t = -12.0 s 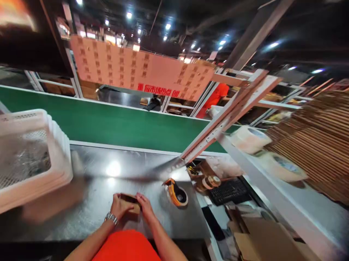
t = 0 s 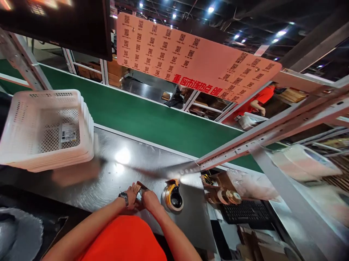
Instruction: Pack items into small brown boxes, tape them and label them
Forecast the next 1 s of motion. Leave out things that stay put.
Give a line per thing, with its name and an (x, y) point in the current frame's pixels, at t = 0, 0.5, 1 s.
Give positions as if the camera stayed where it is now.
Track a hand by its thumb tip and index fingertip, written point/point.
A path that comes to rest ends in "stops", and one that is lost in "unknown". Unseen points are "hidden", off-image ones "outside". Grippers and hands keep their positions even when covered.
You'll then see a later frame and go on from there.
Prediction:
right hand: (146, 198)/(143, 196) (146, 199)/(141, 197) (141, 205)/(139, 202)

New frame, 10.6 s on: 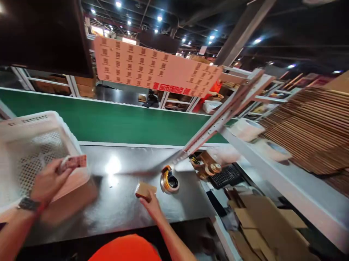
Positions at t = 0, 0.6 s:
white printed shipping label: (74, 162) (179, 234)
left hand: (73, 167)/(71, 163) (181, 238)/(172, 228)

